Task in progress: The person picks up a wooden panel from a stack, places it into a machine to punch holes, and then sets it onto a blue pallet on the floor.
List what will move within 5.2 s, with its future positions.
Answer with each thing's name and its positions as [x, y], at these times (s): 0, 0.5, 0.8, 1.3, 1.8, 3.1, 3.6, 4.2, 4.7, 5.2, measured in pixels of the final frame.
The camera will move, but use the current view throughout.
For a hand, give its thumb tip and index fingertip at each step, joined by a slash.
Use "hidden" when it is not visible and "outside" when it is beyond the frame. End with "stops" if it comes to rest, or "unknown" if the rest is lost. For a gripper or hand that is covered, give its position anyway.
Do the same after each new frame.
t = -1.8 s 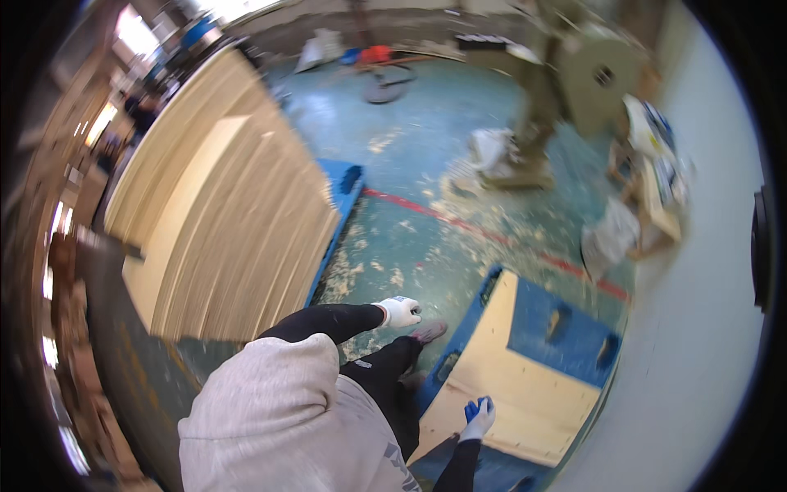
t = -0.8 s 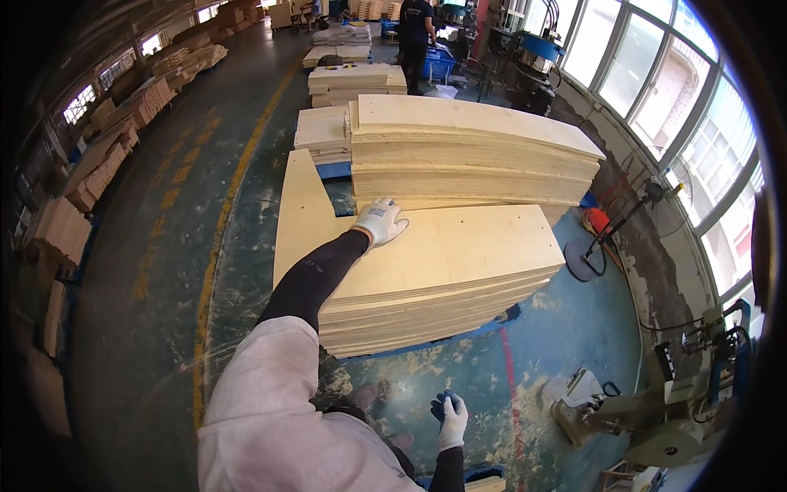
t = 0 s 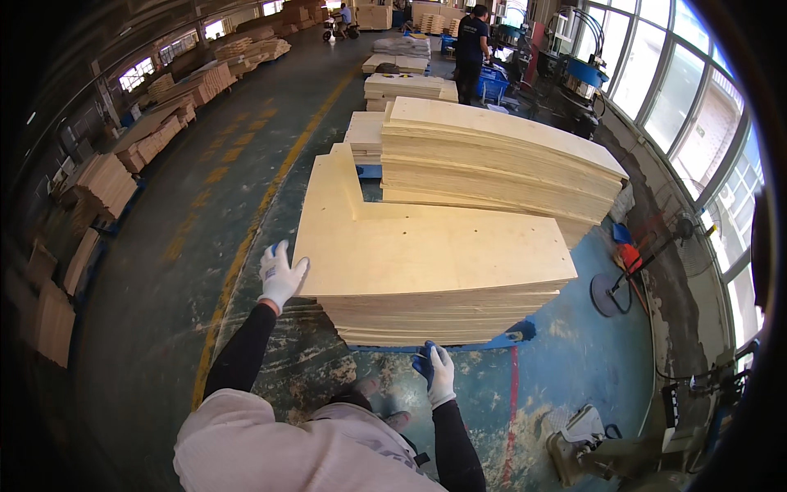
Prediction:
L-shaped plywood panel: [406, 250] [410, 266] [419, 295] [473, 369] [511, 416] [555, 437] [571, 427] [597, 403] [641, 344] [648, 351]
left hand: [307, 262]/[289, 244] [321, 312]/[326, 314] [334, 338]/[341, 331] [425, 376]/[432, 368] [498, 432]/[500, 422] [556, 389]/[551, 385] [575, 385]/[571, 385] [612, 351]/[605, 351] [651, 329]/[646, 333] [670, 321]/[668, 327]
right hand: [434, 347]/[427, 342] [474, 297]/[464, 292] [479, 325]/[480, 319] [503, 434]/[500, 417] [510, 456]/[508, 454] [550, 447]/[557, 448] [566, 441]/[569, 444] [590, 421]/[589, 425] [647, 363]/[649, 363] [618, 406]/[620, 414]

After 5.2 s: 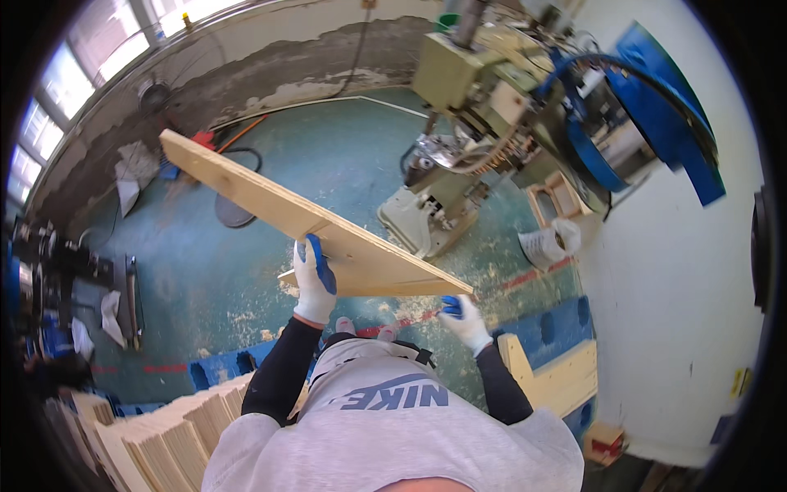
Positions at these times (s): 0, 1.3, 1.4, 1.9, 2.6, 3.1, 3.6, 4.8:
L-shaped plywood panel: [357, 261] [462, 354] [460, 380] [437, 295] [425, 260] [443, 255] [442, 257] [447, 274]
left hand: [308, 237]/[317, 228] [484, 292]/[510, 265] [481, 331]/[522, 292] [350, 181]/[360, 155] [363, 138]/[374, 130] [379, 136]/[390, 130] [381, 135]/[391, 129] [395, 148]/[400, 155]
right hand: [441, 314]/[449, 293] [392, 315]/[404, 310] [390, 322]/[403, 316] [421, 382]/[434, 370] [423, 349]/[432, 339] [444, 338]/[449, 328] [450, 347]/[456, 335] [444, 380]/[455, 370]

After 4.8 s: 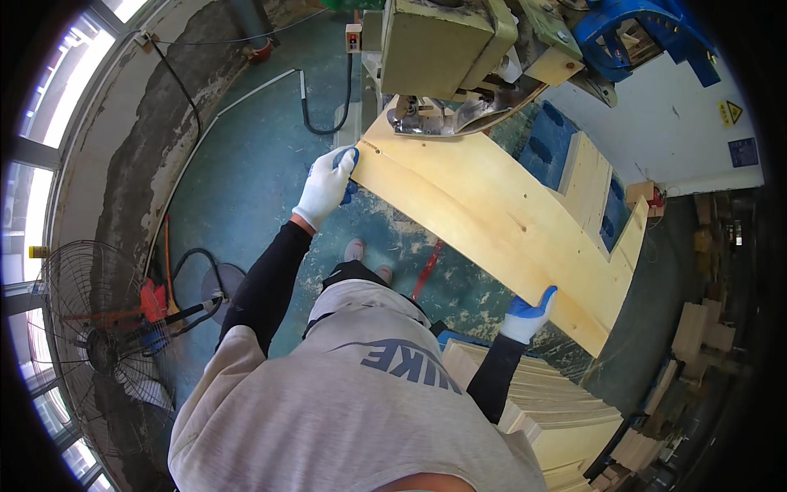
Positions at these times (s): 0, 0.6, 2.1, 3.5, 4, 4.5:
L-shaped plywood panel: [507, 224] [502, 227] [518, 205] [403, 197] [414, 182] [409, 182]
left hand: [353, 155]/[357, 153] [348, 160]/[353, 159] [365, 134]/[368, 133] [239, 132]/[243, 124] [263, 119]/[260, 97] [268, 106]/[267, 86]
right hand: [556, 291]/[553, 274] [552, 292]/[547, 276] [561, 267]/[557, 251] [461, 254]/[458, 237] [466, 237]/[463, 224] [495, 268]/[494, 251]

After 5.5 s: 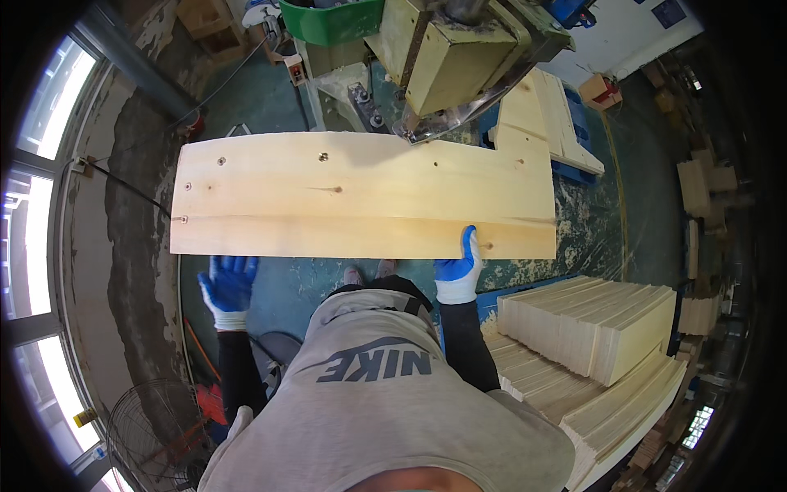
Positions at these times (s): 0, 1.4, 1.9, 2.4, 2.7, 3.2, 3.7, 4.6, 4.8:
L-shaped plywood panel: [375, 199] [362, 176] [329, 207] [289, 215] [286, 218] [282, 207] [279, 198] [240, 258] [237, 252]
left hand: [198, 270]/[223, 235] [257, 188]/[263, 175] [230, 232]/[233, 215] [216, 253]/[230, 236] [256, 253]/[247, 239] [293, 243]/[297, 233] [281, 232]/[282, 222] [199, 279]/[200, 266] [198, 275]/[198, 262]
right hand: [477, 231]/[463, 218] [534, 199]/[523, 200] [507, 230]/[491, 228] [443, 226]/[428, 224] [432, 231]/[418, 227] [424, 233]/[411, 230] [420, 235]/[410, 229] [380, 188]/[373, 187] [380, 191]/[374, 191]

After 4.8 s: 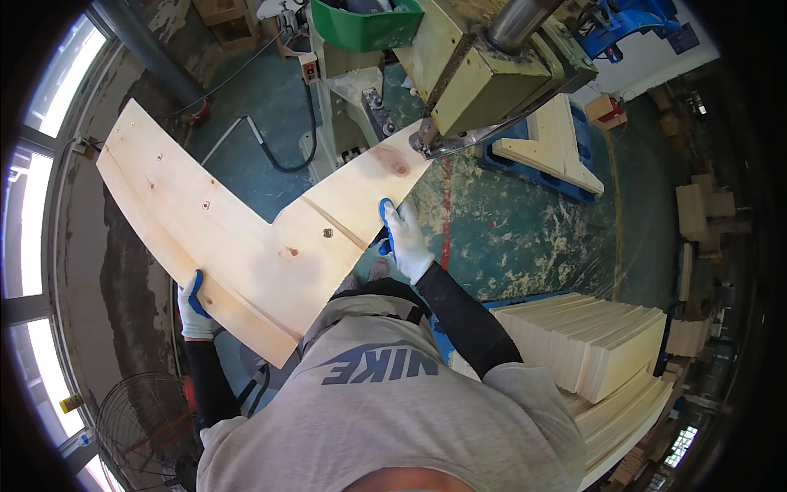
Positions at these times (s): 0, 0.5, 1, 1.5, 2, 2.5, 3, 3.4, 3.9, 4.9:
L-shaped plywood panel: [240, 252] [238, 252] [233, 242] [228, 268] [336, 288] [516, 239] [587, 161] [609, 159] [609, 149] [587, 158]
left hand: [197, 272]/[198, 258] [192, 265]/[190, 255] [184, 258]/[187, 251] [184, 279]/[189, 271] [305, 294]/[315, 296] [507, 223]/[507, 227] [598, 154]/[595, 149] [630, 157]/[626, 153] [627, 138]/[623, 136] [589, 177]/[583, 170]
right hand: [388, 202]/[382, 201] [382, 201]/[377, 210] [383, 201]/[375, 212] [375, 218]/[366, 217] [469, 233]/[458, 233] [623, 280]/[616, 287] [642, 241]/[638, 239] [646, 195]/[644, 196] [634, 154]/[629, 157] [598, 157]/[597, 159]

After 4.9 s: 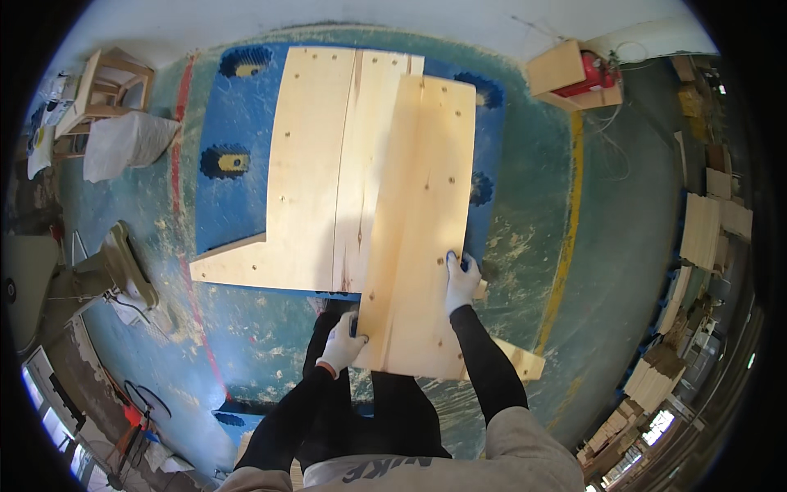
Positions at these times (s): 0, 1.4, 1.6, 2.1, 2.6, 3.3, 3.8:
L-shaped plywood panel: [416, 252] [350, 162] [350, 162] [350, 162] [350, 162] hidden hidden
left hand: [364, 336]/[358, 314] [465, 313]/[461, 305] [486, 335]/[479, 330] [596, 302]/[589, 294] [674, 237]/[668, 230] [674, 185]/[673, 186] [695, 148]/[693, 147]
right hand: [452, 253]/[455, 252] [492, 425]/[486, 420] [528, 417]/[523, 412] [628, 353]/[626, 349] [627, 338]/[626, 337] [695, 240]/[692, 240] [692, 223]/[691, 222]

